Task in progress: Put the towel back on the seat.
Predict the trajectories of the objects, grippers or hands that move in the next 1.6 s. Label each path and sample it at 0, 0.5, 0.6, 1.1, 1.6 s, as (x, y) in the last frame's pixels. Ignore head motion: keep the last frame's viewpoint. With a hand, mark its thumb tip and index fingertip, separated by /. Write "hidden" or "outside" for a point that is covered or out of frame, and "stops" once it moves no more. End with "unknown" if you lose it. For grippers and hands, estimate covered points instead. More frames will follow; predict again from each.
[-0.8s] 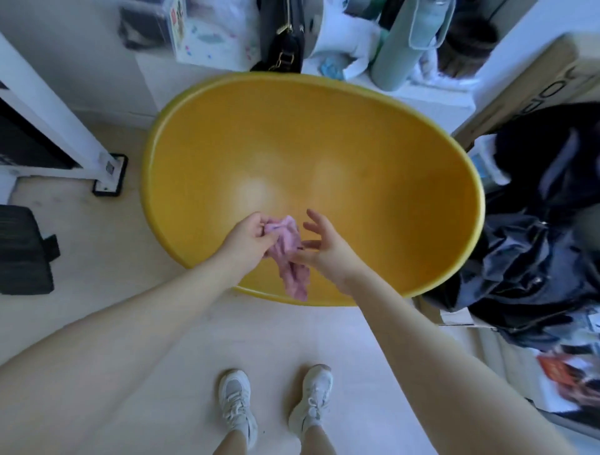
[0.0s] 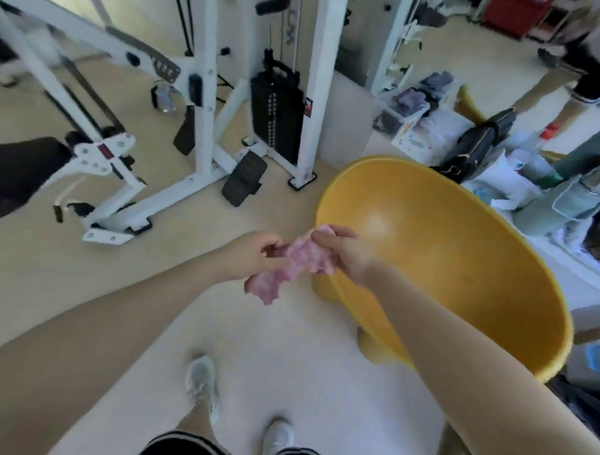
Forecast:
small pink towel: (292, 261) outside outside outside outside
left hand: (293, 263)/(275, 263) outside outside outside outside
right hand: (307, 236)/(308, 242) outside outside outside outside

